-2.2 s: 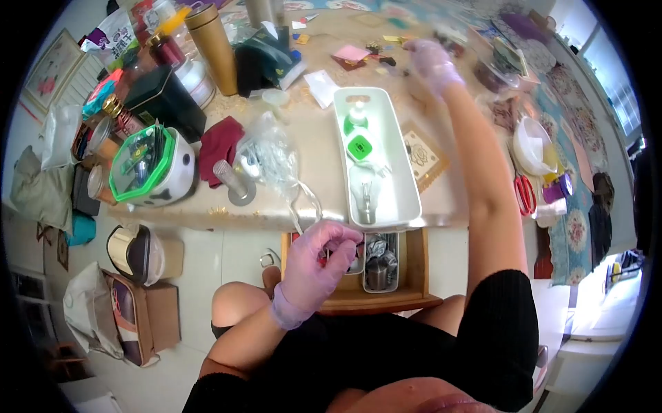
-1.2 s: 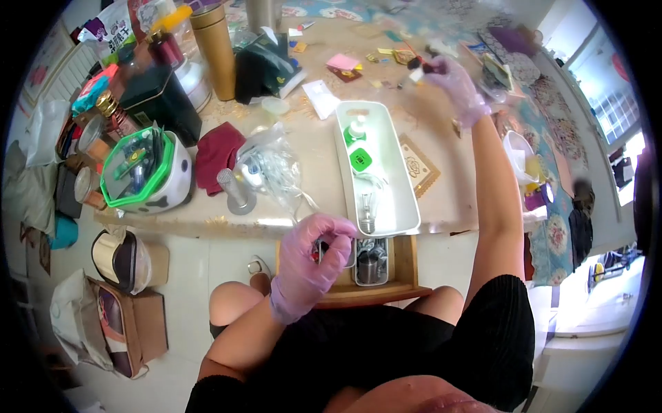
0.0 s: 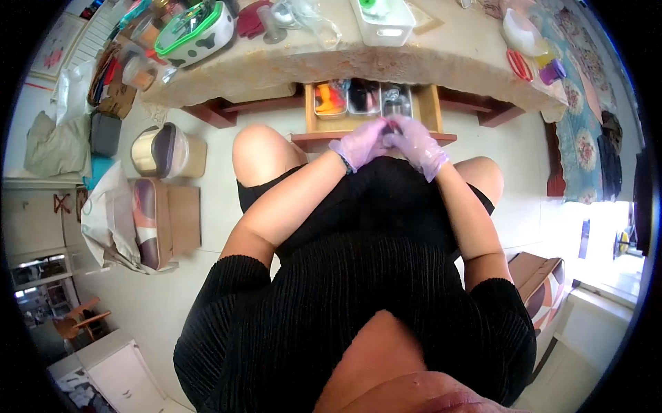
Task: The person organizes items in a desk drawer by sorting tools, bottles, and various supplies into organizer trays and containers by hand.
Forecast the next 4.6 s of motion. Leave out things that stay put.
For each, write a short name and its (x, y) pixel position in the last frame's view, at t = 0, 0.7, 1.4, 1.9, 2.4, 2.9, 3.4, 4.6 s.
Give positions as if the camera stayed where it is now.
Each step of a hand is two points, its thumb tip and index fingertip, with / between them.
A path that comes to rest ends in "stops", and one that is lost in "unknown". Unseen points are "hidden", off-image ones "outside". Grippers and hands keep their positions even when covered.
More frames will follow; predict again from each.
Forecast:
small black and silver component with red wire: (390, 128) (401, 87) hidden hidden hidden hidden hidden hidden
small brass padlock with keys: outside outside outside outside outside outside (447, 1) (409, 88)
left hand: (388, 117)/(399, 123) (380, 159)/(379, 156) (392, 164)/(393, 144) (394, 145)/(392, 130) (401, 151)/(401, 134) (403, 160)/(400, 146) (404, 161)/(404, 144) (397, 92)/(405, 93)
right hand: (389, 141)/(387, 119) (395, 88)/(399, 81) outside outside outside outside outside (423, 81)/(412, 84)

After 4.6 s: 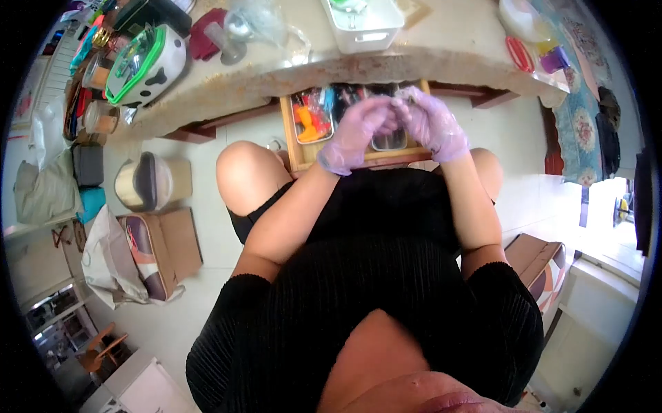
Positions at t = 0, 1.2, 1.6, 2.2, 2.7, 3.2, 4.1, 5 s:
small brass padlock with keys: (399, 101) (391, 111) (384, 118) (390, 123) (394, 118) (391, 116) (406, 121) (401, 114)
left hand: (384, 107)/(394, 104) (374, 111)/(373, 110) (372, 112)/(375, 115) (377, 123)/(380, 120) (378, 127)/(381, 121) (377, 124)/(380, 120) (388, 145)/(385, 132) (397, 153)/(386, 138)
right hand: (415, 91)/(402, 95) (397, 110)/(388, 99) (388, 116)/(379, 112) (392, 118)/(384, 117) (396, 112)/(389, 108) (396, 110)/(388, 106) (404, 106)/(402, 108) (406, 99)/(395, 99)

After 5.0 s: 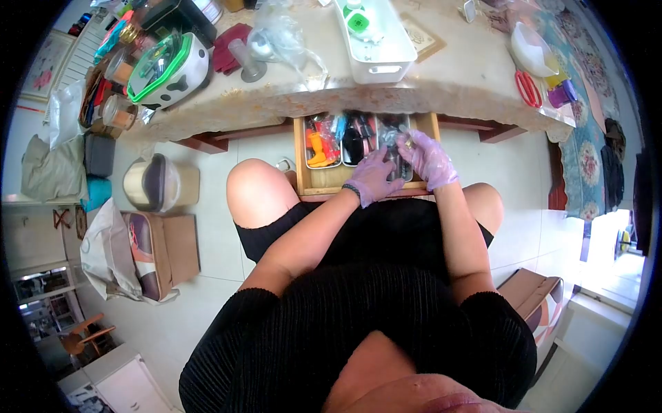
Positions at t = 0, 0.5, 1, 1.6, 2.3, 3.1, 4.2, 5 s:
small brass padlock with keys: (409, 146) (412, 142) (409, 139) (406, 140) (389, 144) (394, 152) hidden hidden
left hand: (401, 184)/(392, 169) (400, 183)/(392, 169) (401, 183)/(393, 169) (401, 184)/(393, 169) (383, 140)/(384, 135) (388, 149)/(384, 152) (403, 199)/(400, 184) (405, 200)/(401, 182)
right hand: (415, 132)/(404, 131) (420, 123)/(403, 128) (419, 123)/(403, 127) (418, 122)/(401, 126) (396, 143)/(392, 135) (398, 147)/(394, 146) outside outside

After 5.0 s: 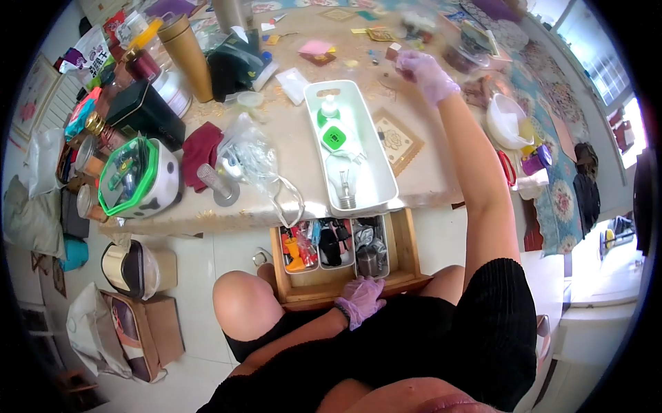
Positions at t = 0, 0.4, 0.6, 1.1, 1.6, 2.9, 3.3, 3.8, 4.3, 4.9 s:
small reddish-brown box: (393, 52) (403, 68) (398, 68) (431, 99) hidden hidden hidden hidden hidden hidden
small clear plastic bag: hidden hidden hidden hidden hidden (430, 99) (409, 130) (450, 208) (383, 245) (380, 230)
left hand: (383, 301)/(379, 283) (382, 304)/(378, 286) (382, 306)/(377, 288) (383, 307)/(378, 290) (383, 304)/(379, 285) (382, 309)/(378, 293) (380, 308)/(375, 294) (346, 259)/(346, 253) (327, 264)/(327, 251) (347, 275)/(343, 265)
right hand: (399, 59)/(395, 59) (411, 75)/(404, 73) (403, 73)/(396, 69) (437, 93)/(434, 89) (389, 74)/(388, 70) (440, 114)/(443, 110) (426, 152)/(421, 143) (452, 215)/(449, 208) (387, 245)/(388, 248) (380, 229)/(380, 232)

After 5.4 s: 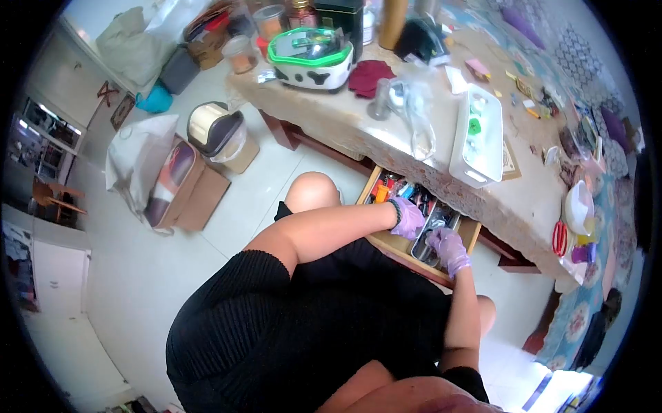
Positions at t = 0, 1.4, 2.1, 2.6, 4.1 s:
left hand: (411, 237)/(411, 227) (418, 228)/(419, 222) (443, 241)/(457, 236) (412, 331)/(394, 286) (432, 198)/(445, 183)
right hand: (430, 238)/(433, 241) (452, 211)/(451, 211) (519, 220)/(519, 212) (507, 229)/(509, 222) (469, 214)/(470, 214)

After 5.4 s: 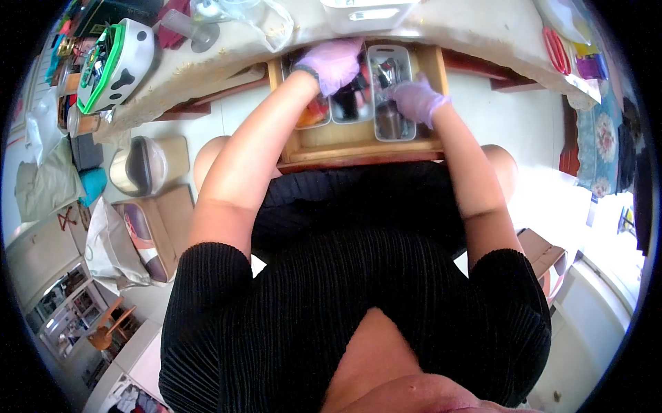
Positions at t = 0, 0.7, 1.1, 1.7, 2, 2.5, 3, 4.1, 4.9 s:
dark green battery pack: (91, 64) (91, 64) (91, 64) (91, 64) (91, 64) (91, 64) (91, 64) (94, 47) (102, 30)
left hand: (352, 59)/(356, 44) (389, 69)/(379, 67) (373, 67)/(376, 65) (362, 84)/(357, 71) unknown
right hand: (407, 103)/(381, 94) (388, 66)/(381, 62) (390, 75)/(389, 69) (378, 110)/(387, 106) (203, 119)/(217, 97) (104, 35)/(111, 23) (99, 54)/(112, 37) (113, 46)/(113, 41) (101, 26)/(99, 9)

